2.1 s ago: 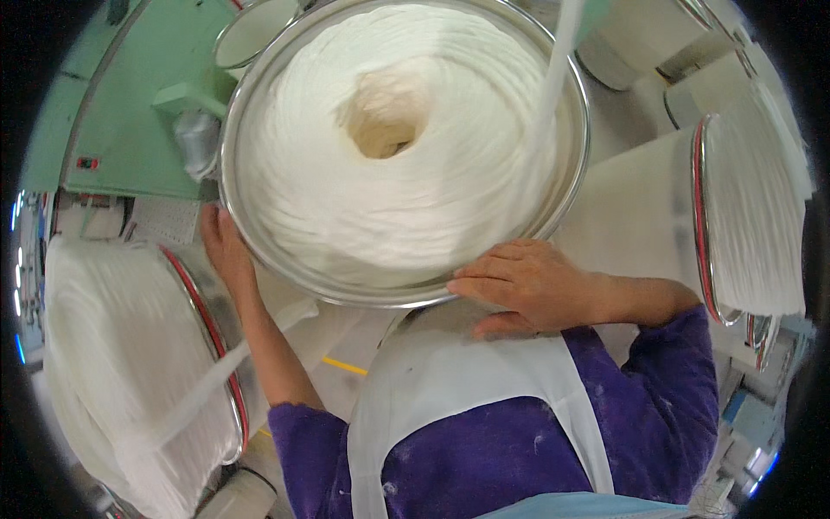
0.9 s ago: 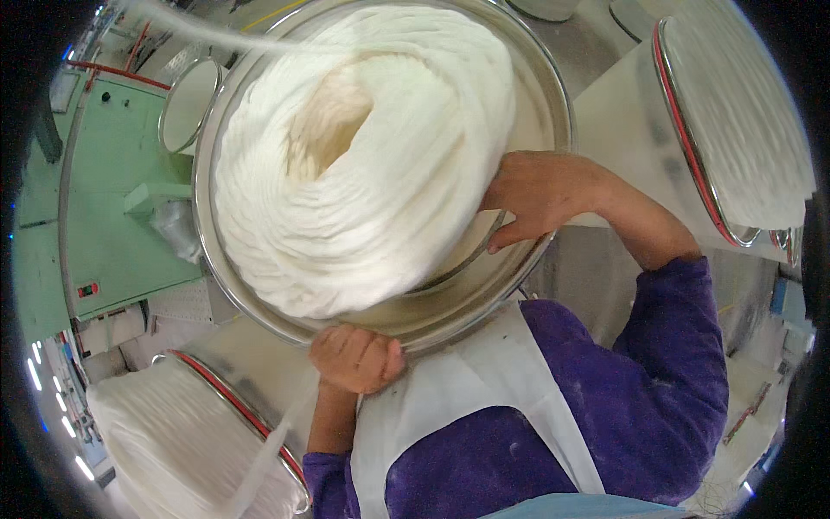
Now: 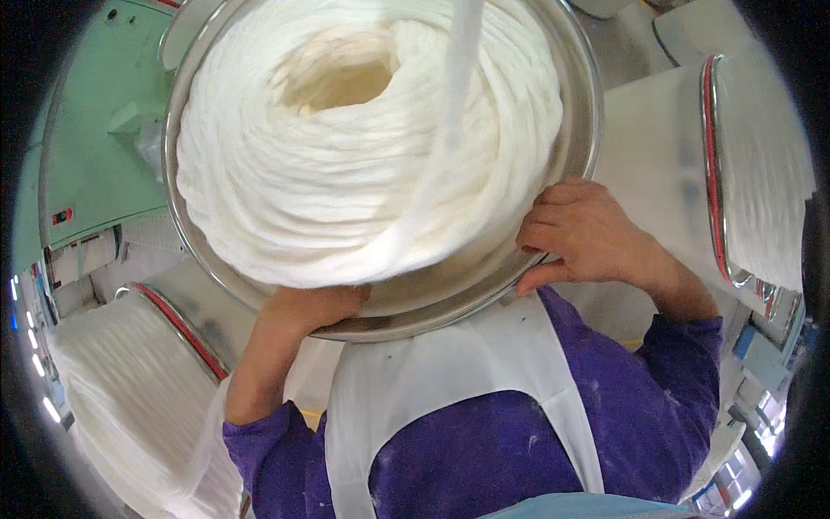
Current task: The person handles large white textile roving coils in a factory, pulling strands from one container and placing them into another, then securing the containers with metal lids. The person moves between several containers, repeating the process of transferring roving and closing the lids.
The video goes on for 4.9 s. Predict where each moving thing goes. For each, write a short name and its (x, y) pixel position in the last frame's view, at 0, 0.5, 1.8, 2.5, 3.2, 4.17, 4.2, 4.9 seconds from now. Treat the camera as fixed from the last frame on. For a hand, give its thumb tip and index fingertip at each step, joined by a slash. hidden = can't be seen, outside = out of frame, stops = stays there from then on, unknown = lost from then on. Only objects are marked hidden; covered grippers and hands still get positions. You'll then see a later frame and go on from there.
white sliver can with red-banded steel rim: (386, 208) (362, 223) (362, 223) (362, 223) (362, 223) (383, 221) (379, 225) (330, 196)
short coil of white roving: (367, 136) (336, 144) (316, 138) (252, 70) (256, 143) (318, 145) (310, 144) (233, 127)
left hand: (359, 277)/(367, 258) (345, 275)/(345, 246) (402, 296)/(407, 269) (286, 124)/(298, 112) (336, 286)/(297, 263) (365, 286)/(349, 265) (343, 290)/(325, 267) (246, 260)/(246, 244)
right hand: (529, 295)/(534, 243) (464, 211)/(451, 192) (447, 199)/(414, 188) (374, 168)/(386, 147) (373, 188)/(360, 180) (481, 273)/(479, 229) (463, 287)/(462, 239) (352, 239)/(354, 218)

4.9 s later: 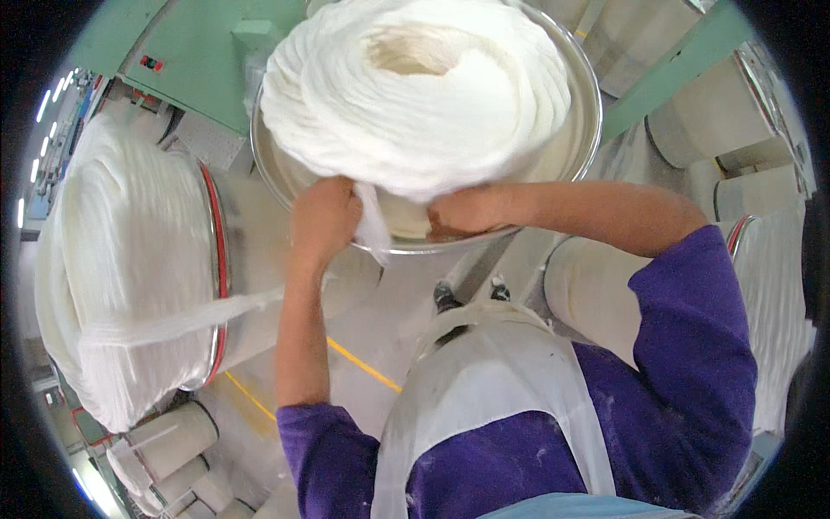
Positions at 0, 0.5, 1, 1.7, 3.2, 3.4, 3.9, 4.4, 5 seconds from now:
short coil of white roving: (415, 91) (417, 86) (407, 56) (396, 59) (422, 71) (421, 60) (435, 88) stops
left hand: (349, 200)/(352, 189) (345, 193)/(353, 177) (248, 308)/(267, 292) (402, 182)/(399, 167) (351, 174)/(336, 178) (408, 249)/(397, 244) (380, 330)/(393, 326) (394, 337)/(401, 326) (292, 296)/(264, 287)
right hand: (437, 241)/(440, 227) (438, 217)/(442, 210) (419, 124)/(412, 119) (404, 151)/(398, 141) (450, 119)/(449, 113) (443, 86)/(429, 65) (425, 176)/(427, 159) (425, 329)/(425, 322) (469, 281)/(422, 274)

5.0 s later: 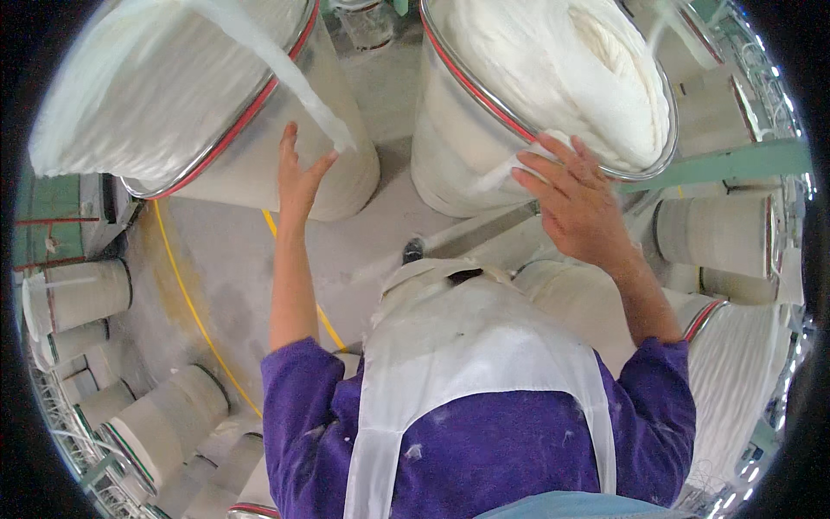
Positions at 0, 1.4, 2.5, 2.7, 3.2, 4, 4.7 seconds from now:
loose white roving strand: (279, 62) (278, 62) (269, 49) (270, 54) (384, 72) (370, 66) (412, 60)
thin wooden stick: hidden hidden hidden hidden (702, 205) (571, 104) (585, 79)
left hand: (330, 150)/(301, 129) (452, 149)/(457, 134) (449, 138)/(422, 81) (451, 152)/(427, 92) (550, 205)/(555, 151) (557, 226)/(554, 204) (584, 203)/(598, 190)
right hand: (552, 204)/(523, 173) (510, 170)/(515, 132) (390, 288)/(393, 273) (393, 275)/(394, 261) (719, 202)/(659, 233) (584, 162)/(547, 103) (588, 159)/(565, 112)

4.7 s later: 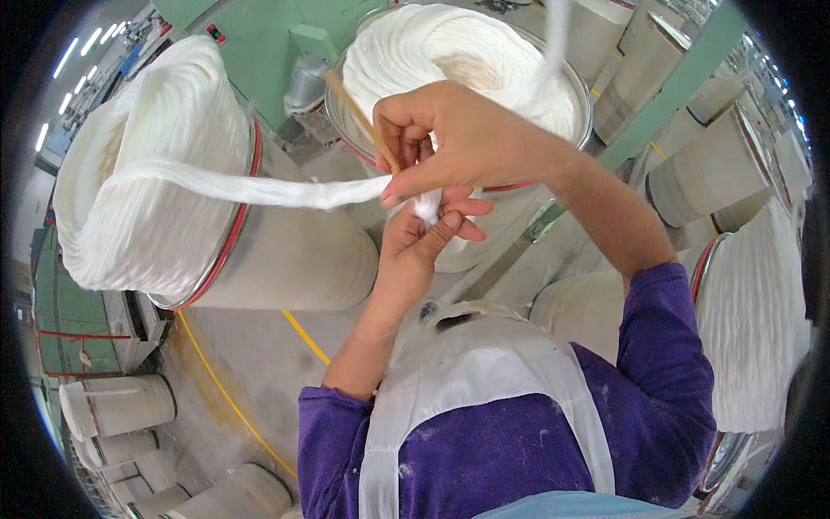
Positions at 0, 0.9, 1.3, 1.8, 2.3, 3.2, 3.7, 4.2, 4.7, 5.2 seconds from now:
loose white roving strand: (253, 191) (233, 184) (218, 206) hidden hidden hidden hidden hidden hidden hidden
thin wooden stick: (370, 132) (427, 148) (434, 220) (527, 253) hidden hidden hidden hidden hidden hidden
empty white can with metal top plate: (742, 458) (742, 458) (742, 458) (742, 458) (742, 458) (716, 478) outside outside outside outside
left hand: (456, 214)/(469, 197) (473, 189)/(488, 205) (381, 245)/(401, 245) (436, 283)/(439, 274) (536, 388)/(547, 388) (695, 449)/(704, 440) (647, 514)/(660, 508) (607, 507)/(616, 507) (658, 479)/(659, 492) outside
right hand: (396, 185)/(374, 161) (417, 155)/(425, 140) (441, 222)/(437, 220) (509, 265)/(507, 272) (526, 396)/(528, 392) (656, 510)/(667, 504) (672, 508)/(678, 506) outside outside outside

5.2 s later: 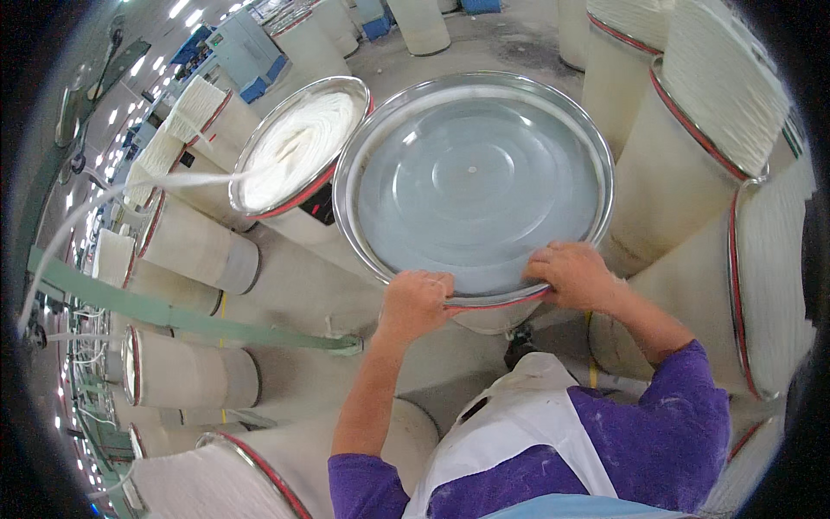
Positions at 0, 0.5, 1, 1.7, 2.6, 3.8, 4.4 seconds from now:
empty white can with metal top plate: (473, 201) (474, 121) (476, 64) (449, 32) (449, 32) hidden hidden
white sliver can with black label: (318, 201) (318, 201) (318, 201) (318, 201) (335, 207) (311, 329) (326, 362)
white can heaped with tall roving coil: (720, 298) (720, 298) (720, 298) (676, 141) (597, 139) (422, 167) (356, 194)
left hand: (456, 310)/(447, 289) (479, 147)/(463, 129) (461, 44)/(451, 27) (401, 141)/(395, 130) (344, 160)/(338, 149) (336, 349)/(323, 365) (330, 384)/(338, 383)
right hand: (541, 294)/(534, 279) (529, 134)/(523, 122) (537, 78)/(537, 65) (665, 87)/(667, 78) (617, 184)/(631, 171) (530, 242)/(542, 222) (469, 269)/(452, 253)

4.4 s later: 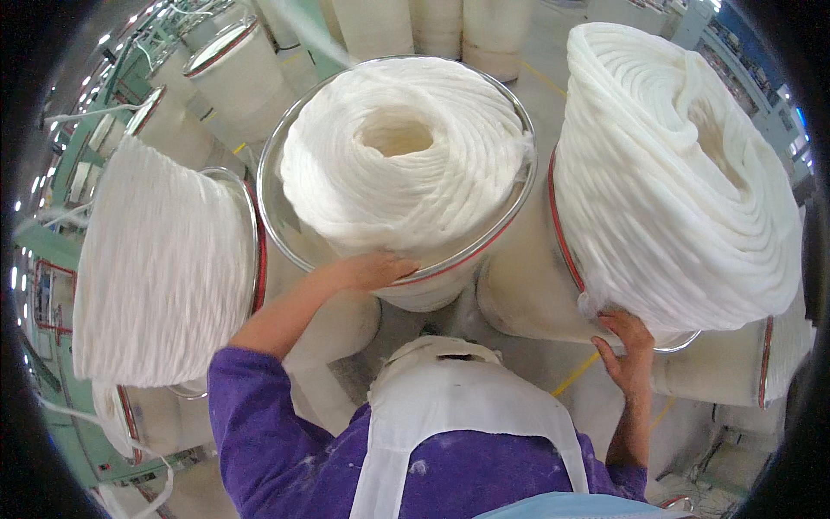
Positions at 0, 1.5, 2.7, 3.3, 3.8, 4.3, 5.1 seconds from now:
short coil of white roving: (402, 153) (400, 147) (369, 110) (376, 116) (377, 132) (392, 130) (419, 146)
white can heaped with tall roving coil: (635, 221) (619, 220) (619, 220) (619, 220) (619, 220) (619, 220) (663, 222)
left hand: (409, 271)/(407, 271) (459, 275)/(461, 275) (403, 190)/(403, 164) (405, 195)/(408, 172) (403, 191)/(422, 178) (413, 220)/(425, 210) (707, 259)/(728, 206)
right hand: (597, 340)/(606, 320) (414, 228)/(411, 221) (560, 202)/(557, 189) (539, 350)/(531, 342) (461, 269)/(479, 243) (472, 345)/(465, 346) (795, 214)/(798, 187)

